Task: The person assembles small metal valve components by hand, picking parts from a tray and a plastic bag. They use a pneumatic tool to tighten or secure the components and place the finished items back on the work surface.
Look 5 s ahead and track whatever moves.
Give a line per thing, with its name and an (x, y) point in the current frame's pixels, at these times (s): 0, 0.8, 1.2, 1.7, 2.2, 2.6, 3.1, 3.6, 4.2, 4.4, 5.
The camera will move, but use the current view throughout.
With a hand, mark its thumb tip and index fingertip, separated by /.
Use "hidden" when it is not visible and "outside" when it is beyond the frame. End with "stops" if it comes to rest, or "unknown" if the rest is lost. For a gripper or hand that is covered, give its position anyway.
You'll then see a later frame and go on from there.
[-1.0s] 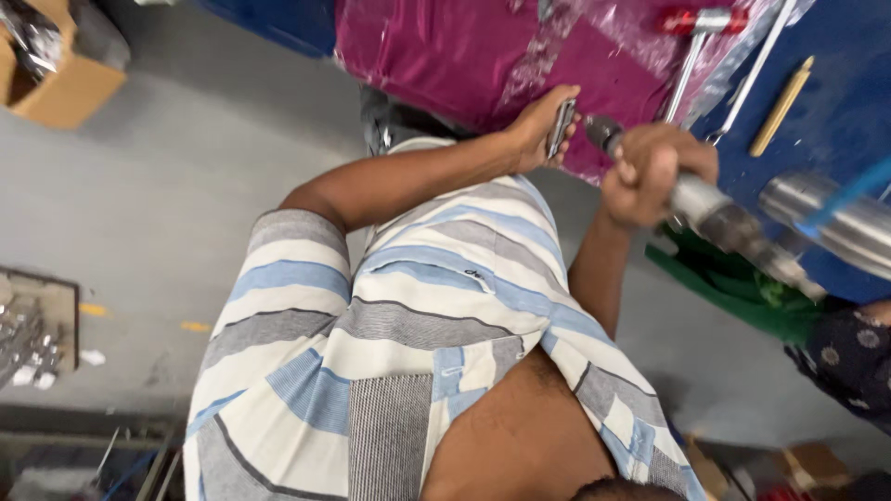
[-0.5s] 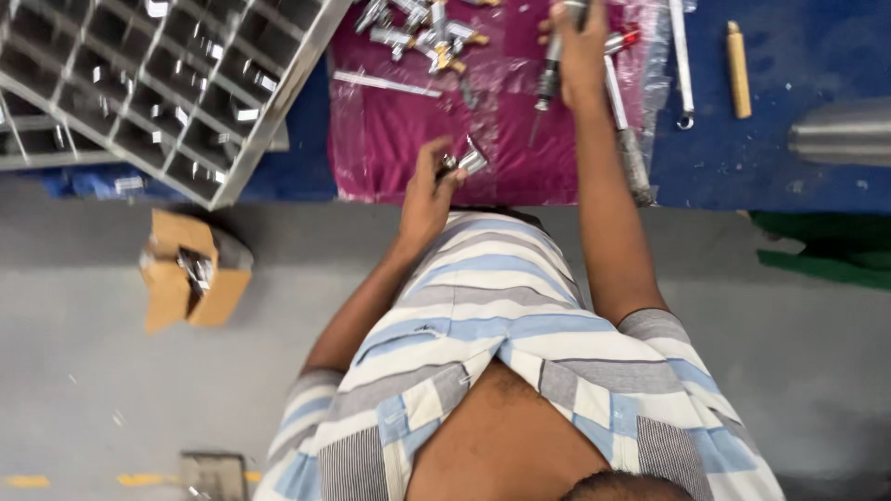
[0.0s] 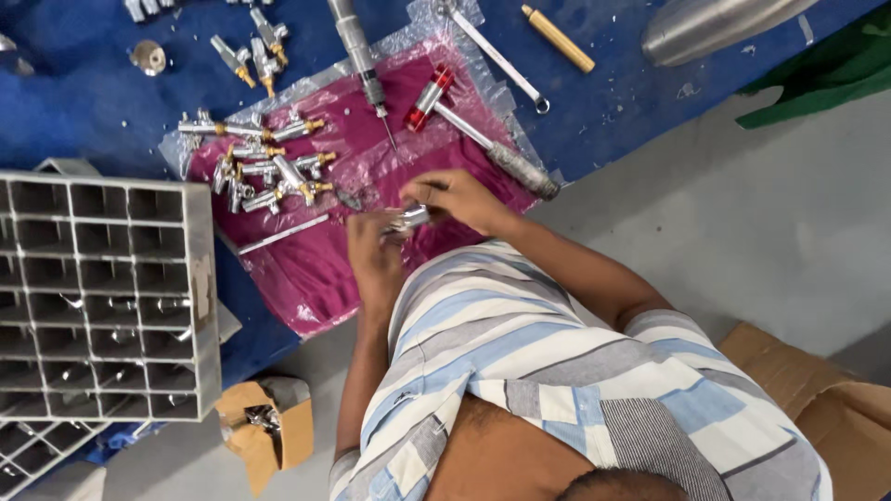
chrome valve body with brass stem: (292, 178) (292, 178) (292, 178) (292, 178) (301, 192) (258, 364) (315, 364) (349, 290) (378, 288) (377, 287) (378, 277)
chrome lever handle: hidden hidden hidden hidden hidden hidden hidden (445, 233) (434, 230) (433, 231) (429, 215)
left hand: (398, 229)/(391, 217) (380, 170)/(377, 162) (392, 321)/(393, 318) (394, 310)/(395, 305) (352, 333)/(345, 322) (296, 320)/(284, 301) (343, 335)/(324, 328) (379, 267)/(360, 259) (404, 260)/(390, 255) (408, 259)/(391, 256) (422, 252)/(395, 249)

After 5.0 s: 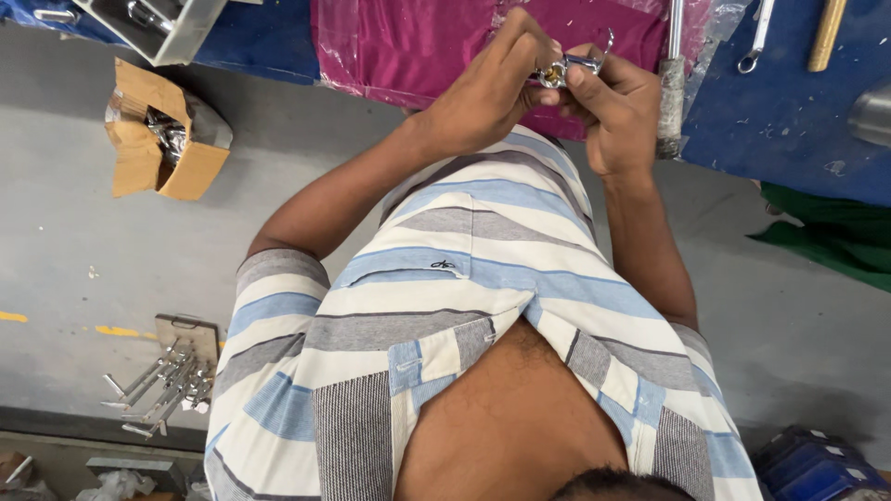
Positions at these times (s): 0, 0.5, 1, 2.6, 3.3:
chrome valve body with brass stem: (550, 74) (542, 45) (532, 33) outside (519, 16)
chrome lever handle: (586, 64) (561, 71) (543, 69) outside (516, 46)
red-headed mallet: (674, 49) (674, 49) (674, 49) (600, 90) (705, 31)
left hand: (559, 95)/(546, 65) (547, 35)/(553, 44) (525, 41)/(551, 14) outside (526, 16)/(520, 7)
right hand: (576, 70)/(568, 61) (537, 88)/(567, 52) (514, 84)/(555, 39) (578, 109)/(572, 111) (672, 51)/(701, 33)

